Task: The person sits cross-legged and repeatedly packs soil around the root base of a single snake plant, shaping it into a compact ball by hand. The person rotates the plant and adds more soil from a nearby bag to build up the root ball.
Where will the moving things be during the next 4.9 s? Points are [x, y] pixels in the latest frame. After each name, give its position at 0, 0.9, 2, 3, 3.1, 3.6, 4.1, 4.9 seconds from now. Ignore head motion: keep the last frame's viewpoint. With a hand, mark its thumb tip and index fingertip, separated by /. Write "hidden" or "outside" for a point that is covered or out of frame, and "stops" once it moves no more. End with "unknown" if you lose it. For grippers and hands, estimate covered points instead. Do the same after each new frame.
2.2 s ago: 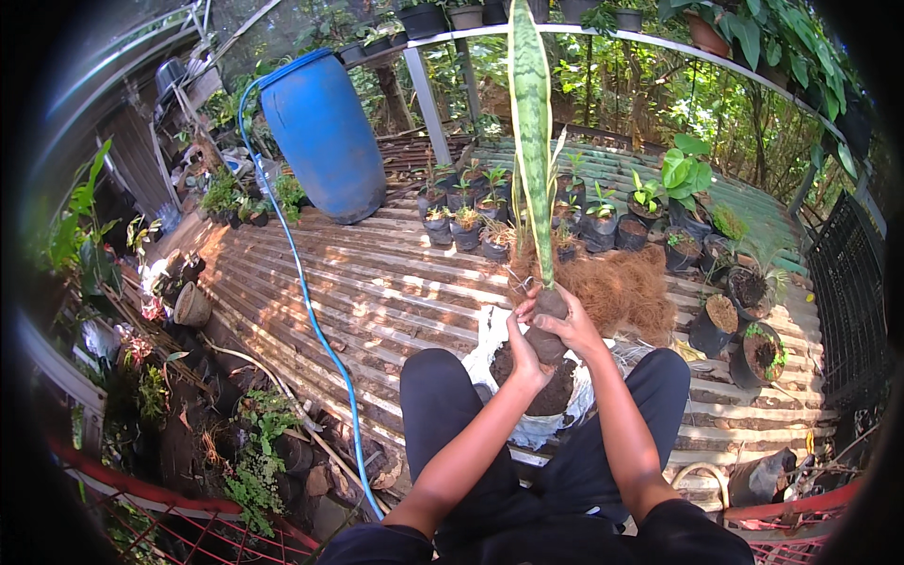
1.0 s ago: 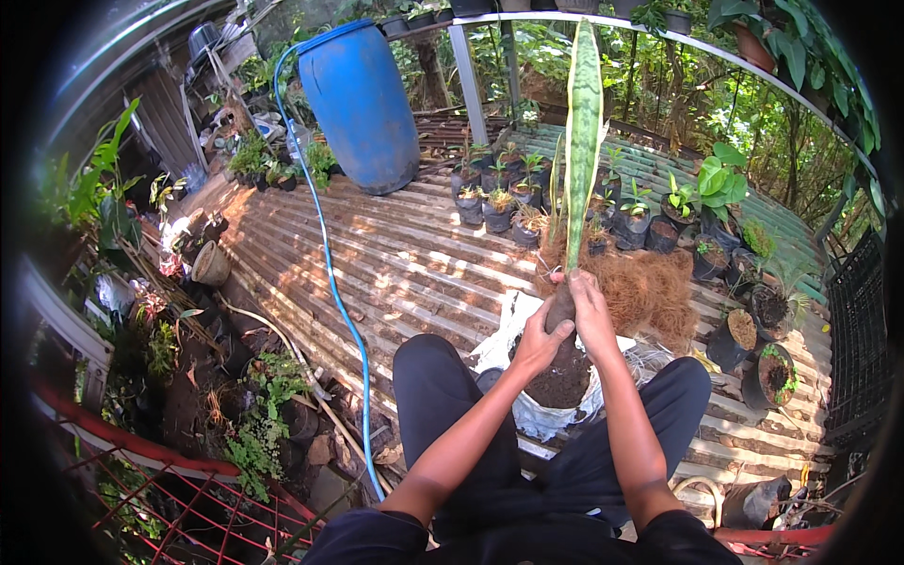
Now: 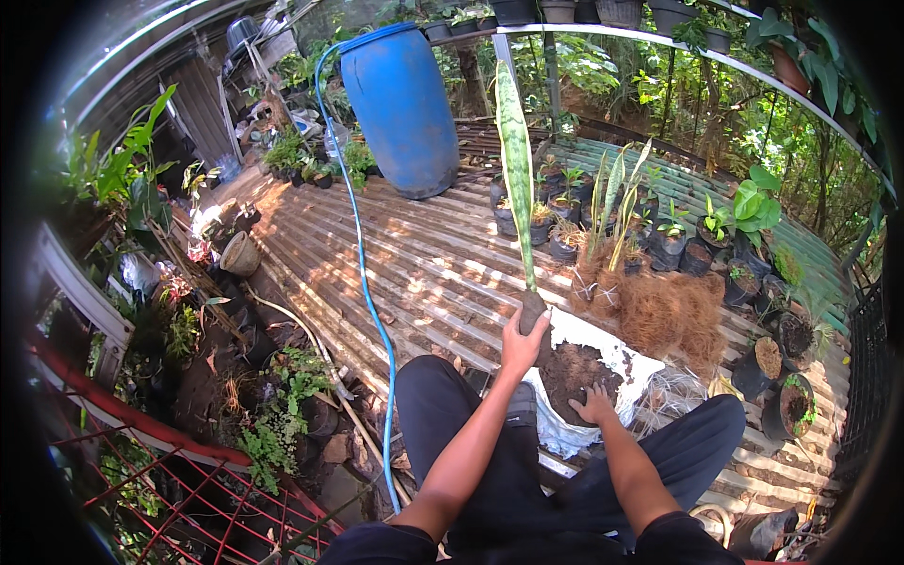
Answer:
right hand: [568, 403]/[589, 385] [567, 403]/[597, 391] [584, 382]/[589, 393] [562, 405]/[569, 396] [560, 406]/[570, 400] [563, 409]/[575, 403] [570, 402]/[584, 398] [585, 350]/[578, 360]

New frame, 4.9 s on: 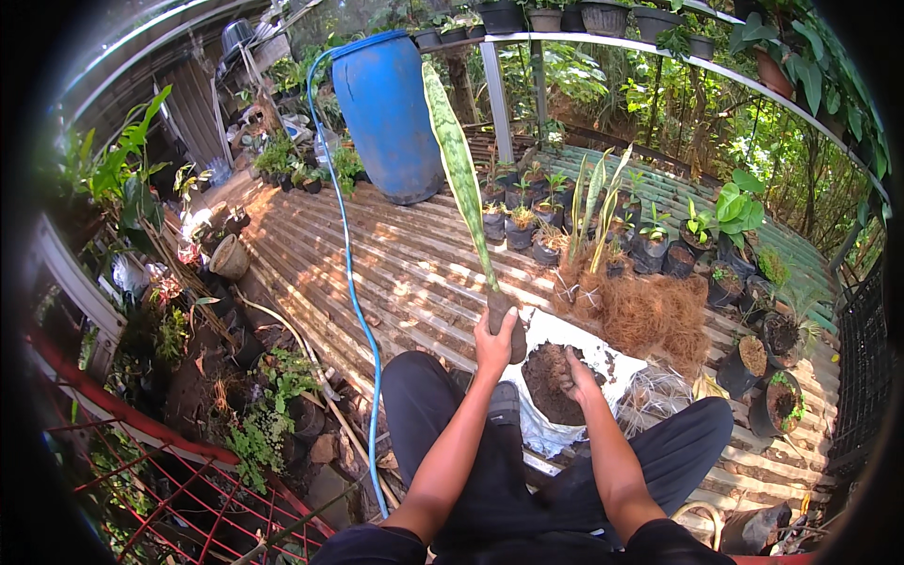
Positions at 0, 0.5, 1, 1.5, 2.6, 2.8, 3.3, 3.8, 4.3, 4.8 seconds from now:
snake plant with soil root ball: [499, 308] [500, 307] [526, 312] [529, 314] [543, 313] [532, 308] [515, 303] [510, 300] stops
clump of dark soil: [566, 379] [574, 371] [586, 364] [584, 367] [583, 357] [576, 349] [576, 350] [579, 343] stops
left hand: [514, 310]/[508, 307] [514, 309]/[508, 310] [548, 341]/[533, 312] [546, 337]/[524, 309] [553, 344]/[543, 317] [541, 337]/[527, 310] [533, 327]/[517, 304] stops
right hand: [567, 350]/[561, 360] [574, 340]/[553, 351] [586, 339]/[578, 345] [592, 335]/[593, 356] [584, 340]/[576, 337] [586, 335]/[572, 334] [583, 331]/[571, 331] [593, 329]/[579, 327] [589, 334]/[579, 331] [580, 341]/[582, 329]

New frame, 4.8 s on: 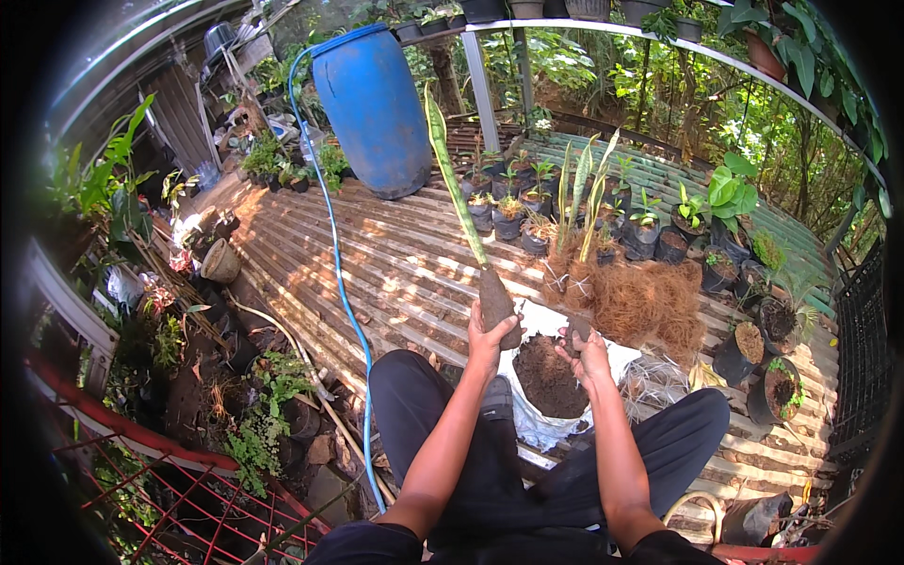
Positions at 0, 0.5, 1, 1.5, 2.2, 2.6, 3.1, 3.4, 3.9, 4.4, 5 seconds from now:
snake plant with soil root ball: [494, 294] [495, 294] [500, 296] [513, 303] [535, 313] [540, 321] [561, 332] [562, 333] [567, 332] [550, 328] [545, 327]
left hand: [515, 319]/[498, 300] [514, 318]/[497, 299] [521, 319]/[503, 299] [540, 328]/[522, 305] [550, 331]/[531, 310] [553, 338]/[543, 315] [520, 326]/[528, 321] [521, 324]/[556, 330] [527, 328]/[560, 337] [509, 327]/[554, 331] [501, 325]/[549, 334]
right hand: [571, 333]/[572, 321] [568, 337]/[569, 318] [586, 320]/[573, 321] [580, 319]/[573, 317] [551, 322]/[555, 312] [582, 309]/[573, 297] [542, 341]/[544, 331] [566, 323]/[558, 314] [555, 326]/[558, 321] [523, 347]/[546, 319] [523, 360]/[551, 312]

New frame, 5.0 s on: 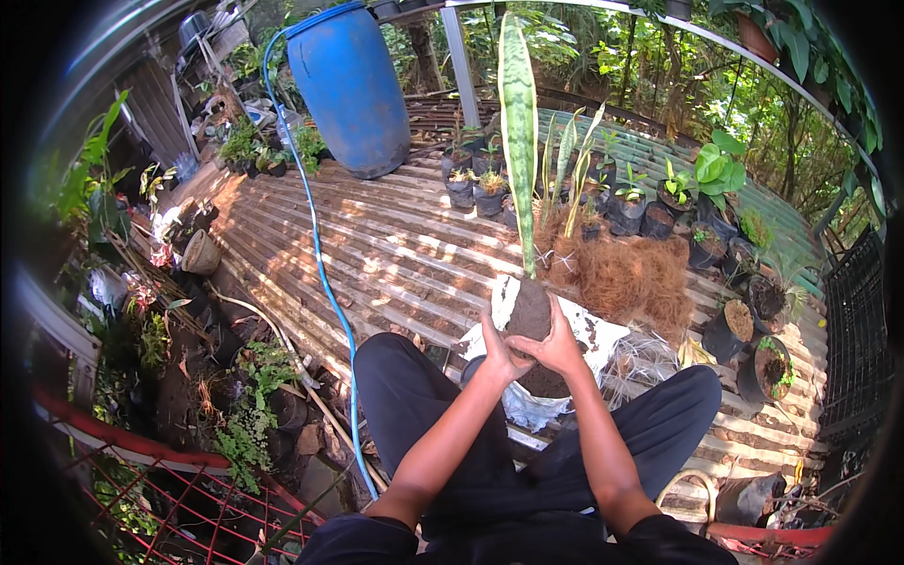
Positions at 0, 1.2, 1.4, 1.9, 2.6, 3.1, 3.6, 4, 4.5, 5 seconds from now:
left hand: [485, 304]/[535, 312] [486, 313]/[537, 314] [485, 317]/[531, 314] [486, 307]/[539, 310] [483, 304]/[535, 305] [477, 311]/[534, 309] [477, 319]/[531, 310] [470, 320]/[526, 307] [471, 320]/[527, 305] [480, 318]/[530, 309]
right hand: [510, 340]/[537, 290] [518, 336]/[534, 300] [512, 345]/[518, 310] [505, 342]/[528, 302] [509, 334]/[528, 298] [518, 336]/[526, 315] [517, 338]/[521, 315] [520, 330]/[530, 300] [516, 330]/[521, 311] [516, 341]/[525, 305]

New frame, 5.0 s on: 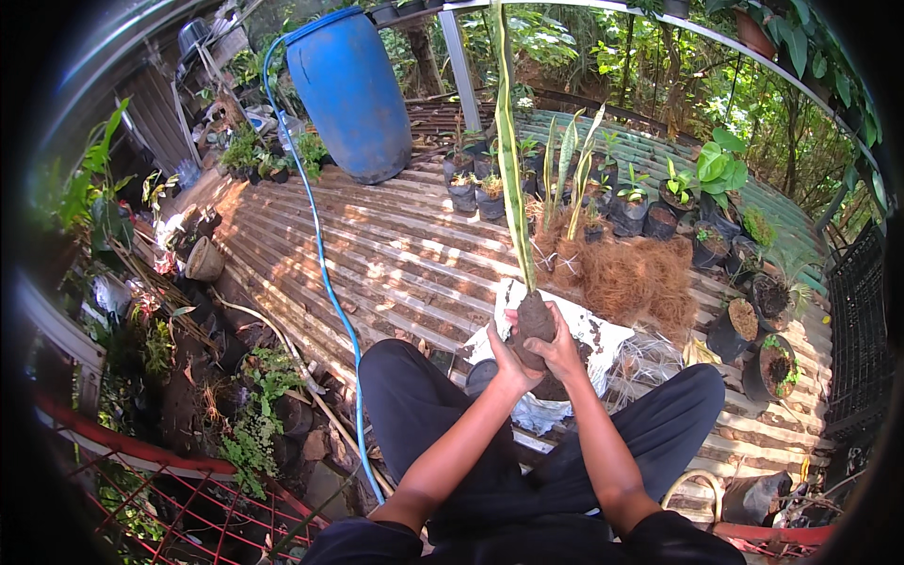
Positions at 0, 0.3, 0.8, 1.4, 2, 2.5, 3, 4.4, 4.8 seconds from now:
snake plant with soil root ball: [535, 314] [539, 314] [552, 323] [552, 325] [544, 332] [547, 325] [543, 329] [558, 323] [567, 323]
left hand: [484, 322]/[534, 313] [471, 325]/[526, 312] [482, 326]/[536, 312] [495, 327]/[531, 327] [488, 321]/[545, 322] [502, 320]/[545, 325] [503, 325]/[549, 327] [521, 309]/[552, 317] [529, 318]/[545, 324]
right hand: [520, 345]/[529, 309] [515, 334]/[529, 308] [532, 325]/[538, 313] [538, 308]/[550, 308] [532, 323]/[537, 322] [536, 309]/[543, 309] [531, 322]/[534, 299] [559, 294]/[553, 294] [579, 286]/[580, 293]

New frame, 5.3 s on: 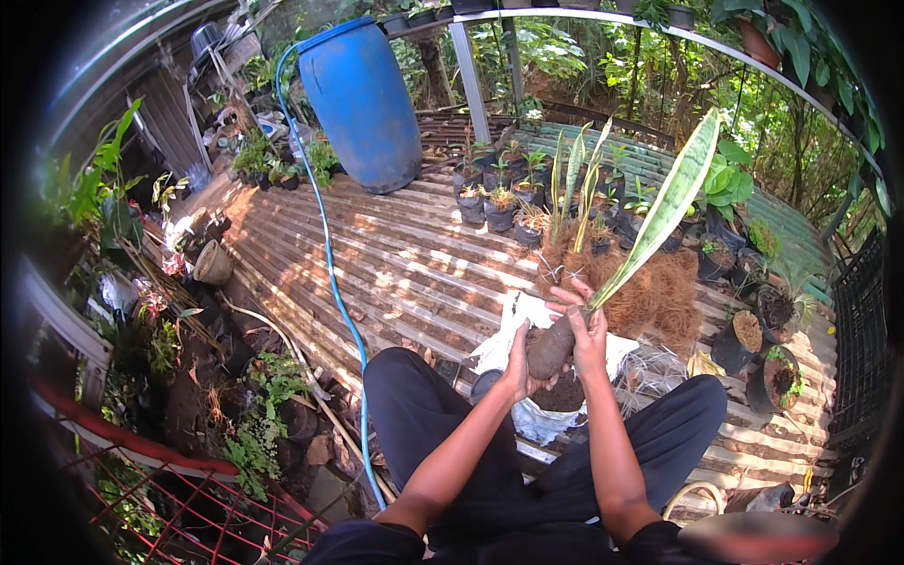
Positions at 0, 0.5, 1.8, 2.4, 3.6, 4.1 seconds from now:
snake plant with soil root ball: [565, 333] [567, 338] [540, 315] [548, 318] [484, 311] [469, 312]
left hand: [524, 322]/[564, 342] [526, 323]/[571, 350] [503, 325]/[532, 318] [512, 311]/[541, 312] [493, 309]/[486, 307] [472, 307]/[474, 309]
right hand: [572, 305]/[568, 296] [572, 309]/[565, 314] [525, 328]/[553, 302] [530, 328]/[550, 300] [583, 328]/[577, 335] [540, 365]/[559, 350]

